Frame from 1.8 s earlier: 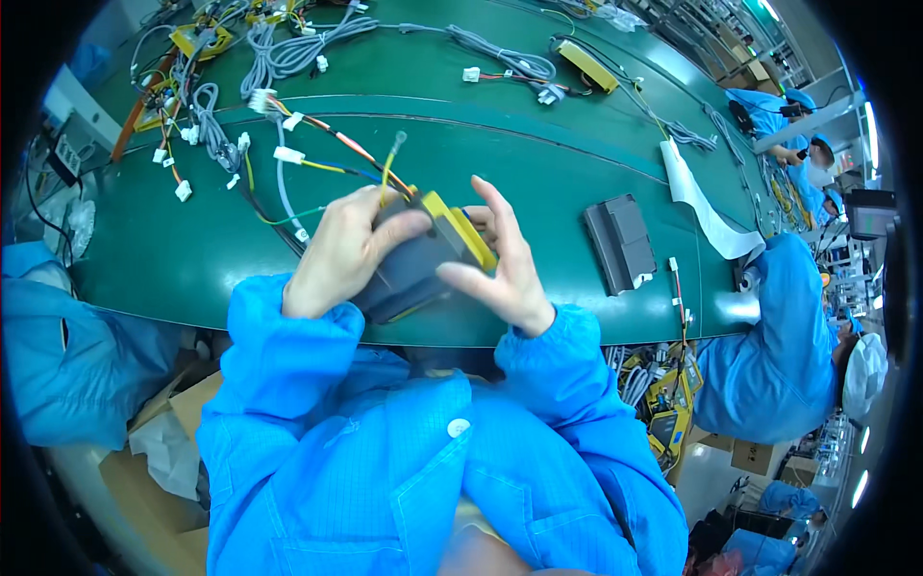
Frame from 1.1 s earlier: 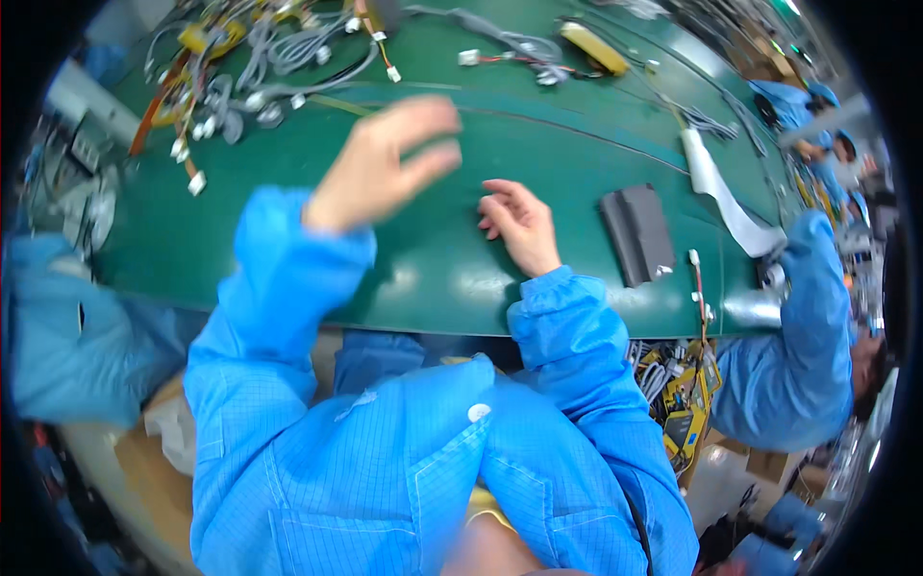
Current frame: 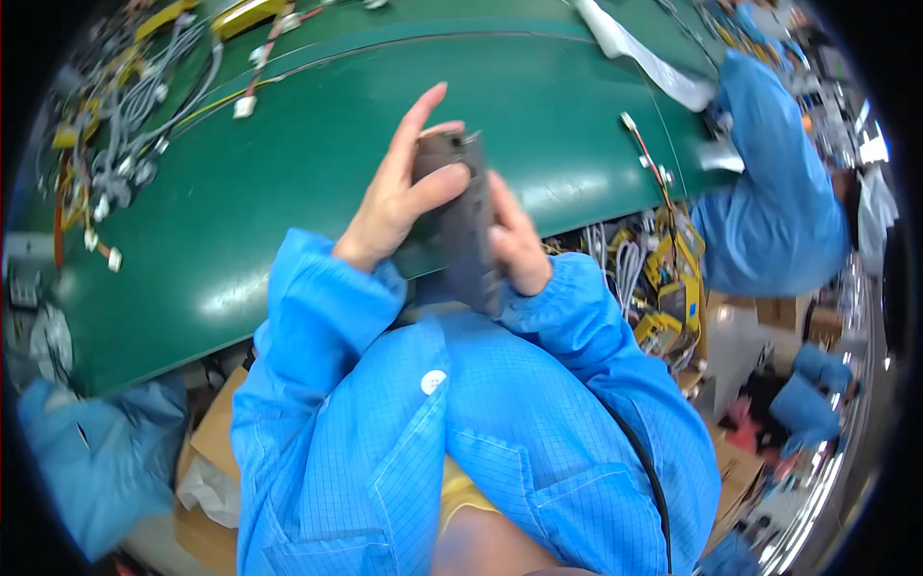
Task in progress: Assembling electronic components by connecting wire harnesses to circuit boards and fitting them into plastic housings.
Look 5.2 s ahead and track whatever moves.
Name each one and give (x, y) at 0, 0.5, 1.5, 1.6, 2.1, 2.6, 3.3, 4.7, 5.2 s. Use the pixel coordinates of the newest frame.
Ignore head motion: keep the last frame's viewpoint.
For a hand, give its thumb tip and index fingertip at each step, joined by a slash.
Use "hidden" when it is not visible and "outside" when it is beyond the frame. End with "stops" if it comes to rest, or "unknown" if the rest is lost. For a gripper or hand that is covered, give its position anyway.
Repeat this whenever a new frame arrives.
black plastic housing tray half: (479, 223) (454, 266) (490, 297) (496, 294) (482, 274) (491, 270) (476, 247) (504, 200) (561, 190)
black plastic housing cover half: (454, 223) (442, 270) (461, 295) (469, 294) (459, 276) (454, 279) (433, 245) (476, 257) (448, 217)
left hand: (451, 179)/(429, 96) (370, 180)/(416, 171) (456, 220)/(462, 200) (460, 220)/(465, 198) (476, 189)/(467, 190) (464, 189)/(463, 193) (436, 184)/(424, 174) (367, 159)/(381, 201) (294, 116)/(327, 166)
right hand: (476, 236)/(465, 151) (428, 281)/(425, 190) (484, 294)/(456, 199) (487, 286)/(460, 197) (476, 245)/(451, 180) (491, 238)/(461, 178) (451, 277)/(449, 172) (532, 300)/(457, 139) (587, 207)/(508, 148)

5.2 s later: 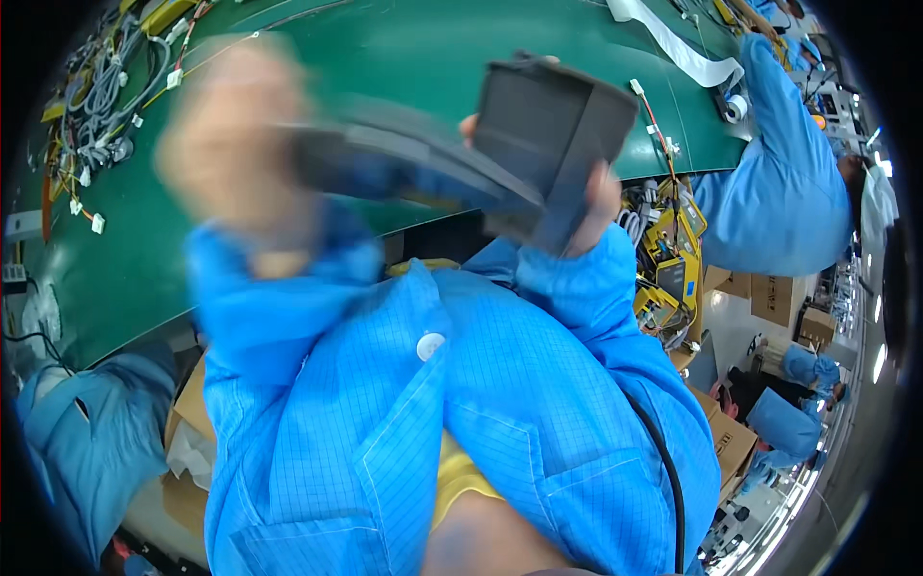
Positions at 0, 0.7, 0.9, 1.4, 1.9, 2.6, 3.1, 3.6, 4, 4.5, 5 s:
black plastic housing tray half: (552, 148) (630, 76) stops
black plastic housing cover half: (397, 166) (422, 91) (358, 91) (564, 20) (661, 22) stops
cardboard box: (187, 454) (187, 454) (187, 454) (187, 454) (187, 454) (187, 454) (187, 454) (187, 454) (241, 509) (286, 467) (286, 467)
bundle of black plastic housings: hidden hidden hidden hidden hidden (262, 506) (262, 506) (262, 506) (262, 506) (304, 508) (306, 510)
white foam wrapping strip: hidden hidden hidden hidden hidden hidden hidden hidden (341, 508) (305, 521) (305, 523)
left hand: (217, 59)/(261, 111) (265, 66)/(308, 82) (228, 80)/(271, 64) (261, 157)/(258, 140) (239, 453)/(239, 460) (287, 429)/(285, 438) (287, 443)/(282, 455) (295, 464)/(288, 479) (311, 552)/(299, 558) (327, 508)/(318, 521) (297, 471)/(286, 486)
right hand: (579, 168)/(494, 98) (458, 113)/(462, 46) (415, 136)/(410, 69) (582, 60)/(594, 46) (330, 168)/(312, 134) (298, 173)/(275, 148) (297, 167)/(278, 143) unknown

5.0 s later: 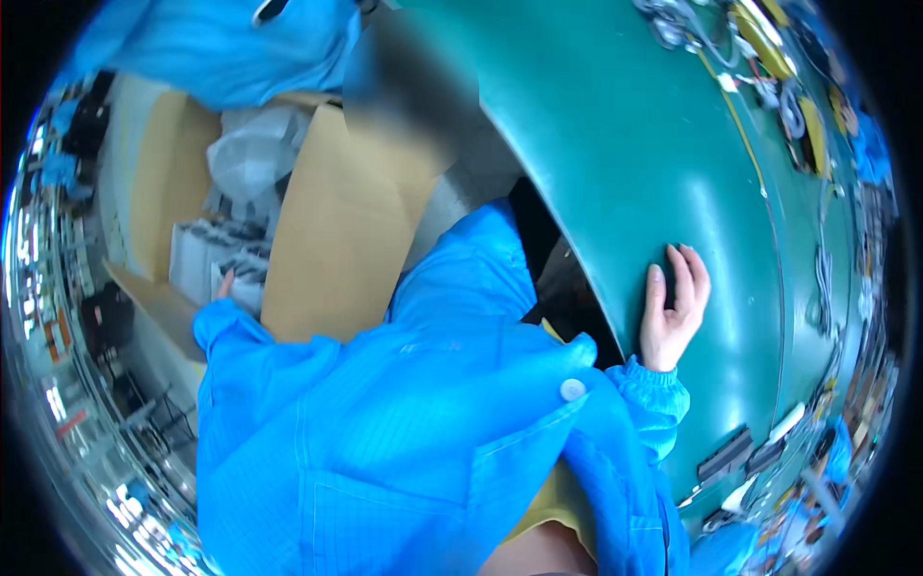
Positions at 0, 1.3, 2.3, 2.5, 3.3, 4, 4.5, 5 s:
bundle of black plastic housings: (221, 264) (689, 184) (693, 196) (704, 208) (755, 398) (759, 436) (759, 451) (749, 430)
white foam wrapping strip: (202, 264) (726, 218) (727, 225) (735, 253) (774, 425) (764, 458) (758, 475) (767, 449)
left hand: (256, 235)/(234, 224) (693, 235)/(786, 248) (686, 251)/(756, 242) (688, 253)/(757, 242) (749, 385)/(770, 350) (764, 450)/(807, 412) (746, 422)/(788, 370) (814, 383)/(793, 389)
right hand: (658, 272)/(673, 251) (734, 307)/(788, 286) (760, 287)/(767, 290) (793, 342)/(796, 331) (830, 471)/(840, 459) unknown

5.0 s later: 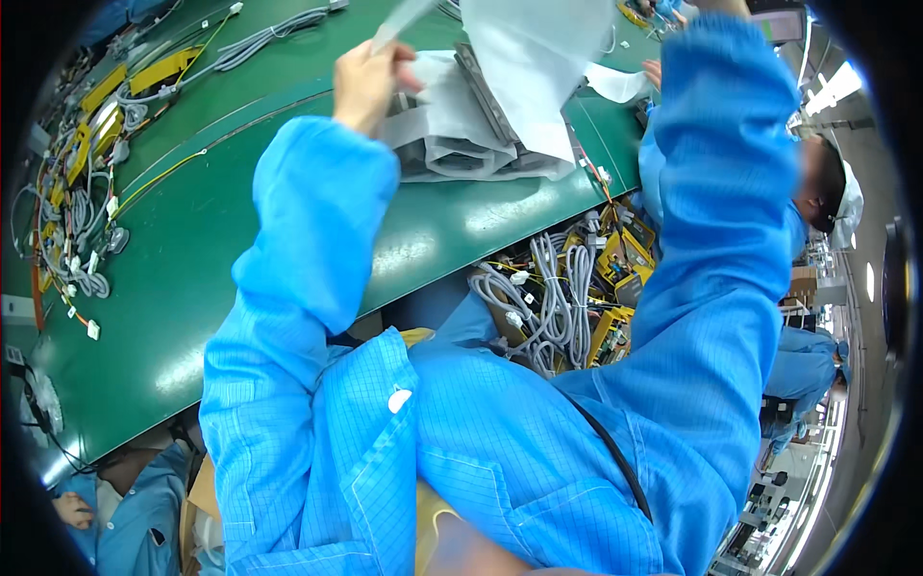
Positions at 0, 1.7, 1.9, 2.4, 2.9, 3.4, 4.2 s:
bundle of black plastic housings: (469, 118) (462, 104) (471, 107) (494, 90) (491, 87) (483, 131) (495, 131)
white foam wrapping strip: (519, 72) (606, 58) (623, 45) (559, 25) (563, 33) (565, 63) (588, 61)
left hand: (393, 27)/(413, 56) (457, 149)/(415, 50) (454, 140)/(419, 65) (485, 132)/(445, 99) (465, 119)/(446, 66) (409, 127)/(393, 87) (486, 118)/(489, 77)
right hand: outside (697, 11)/(678, 3) outside unknown

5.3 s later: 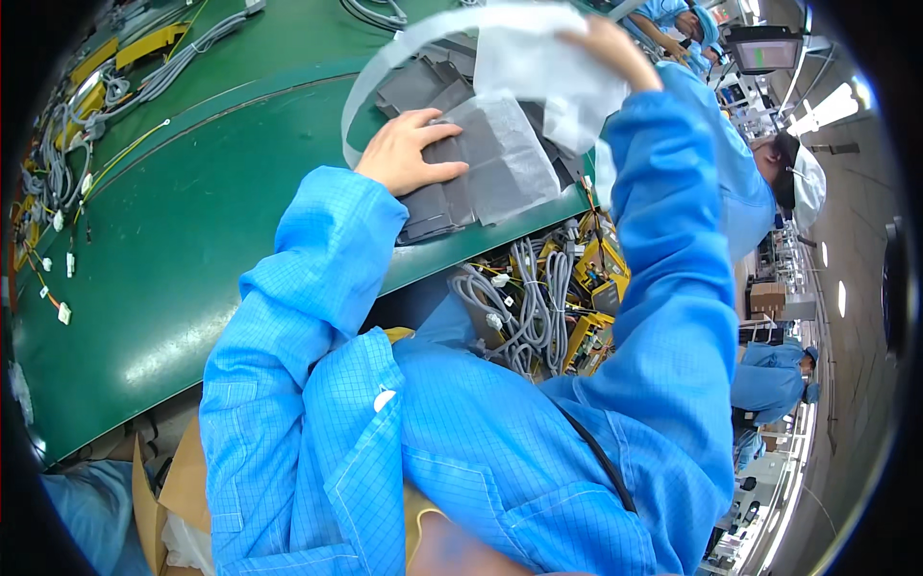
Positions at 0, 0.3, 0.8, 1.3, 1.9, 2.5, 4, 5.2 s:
bundle of black plastic housings: (461, 158) (468, 140) (473, 137) (496, 158) (496, 158) (489, 99) (450, 117) (450, 117)
white foam wrapping strip: (531, 86) (522, 116) (569, 101) (561, 85) (529, 64) (583, 74) hidden (348, 31)
left hand: (457, 169)/(453, 130) (448, 151)/(447, 116) (471, 178)/(458, 98) (517, 74)/(516, 80) (435, 110)/(431, 72) (428, 191)/(426, 108) (572, 131)/(536, 12) (450, 85)/(455, 73)
right hand: (553, 29)/(574, 20) (545, 120)/(555, 131) (634, 17)/(618, 12) outside (526, 21)/outside outside unknown

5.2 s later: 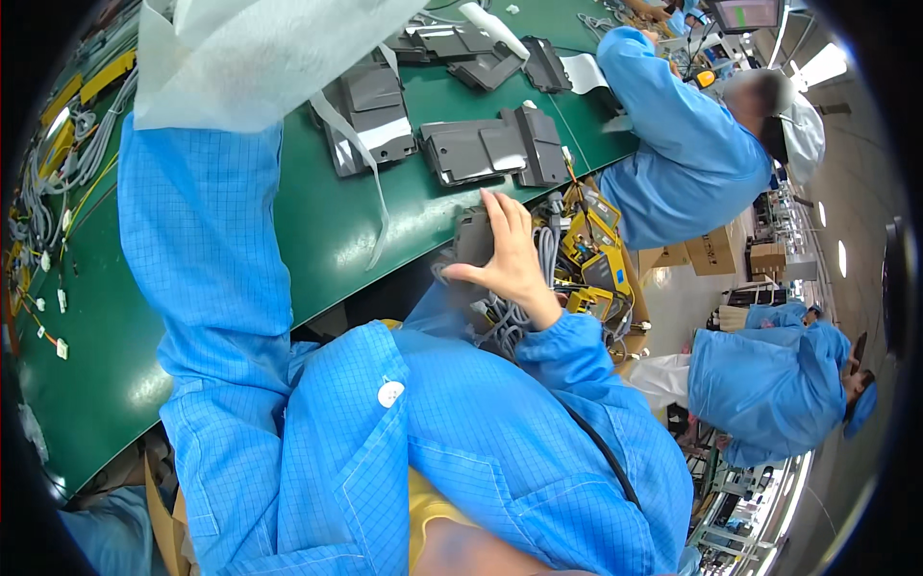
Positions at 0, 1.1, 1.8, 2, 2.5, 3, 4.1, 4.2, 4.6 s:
white foam wrapping strip: (260, 50) (142, 515) (215, 555) (223, 551) (191, 543) (191, 543) (191, 543) (191, 543) hidden
black two-piece plastic housing: (363, 118) (363, 118) (363, 118) (363, 118) (363, 118) (298, 126) (356, 235) (358, 245) (325, 280)
black plastic housing piece: (470, 252) (399, 113) stops
left hand: (399, 74)/(407, 59) (156, 553)/(150, 547) (248, 550)/(246, 550) (226, 553)/(225, 555) (296, 227)/(284, 138) (301, 195)/(243, 108) (337, 271)/(311, 178) (342, 267)/(317, 180) (306, 263)/(311, 208)
right hand: (455, 262)/(487, 195) (301, 233)/(284, 184) (330, 202)/(317, 187) (405, 170)/(405, 147) (433, 171)/(460, 129) (450, 149)/(485, 108) (335, 282)/(321, 184) (340, 261)/(334, 178) (306, 253)/(305, 206)

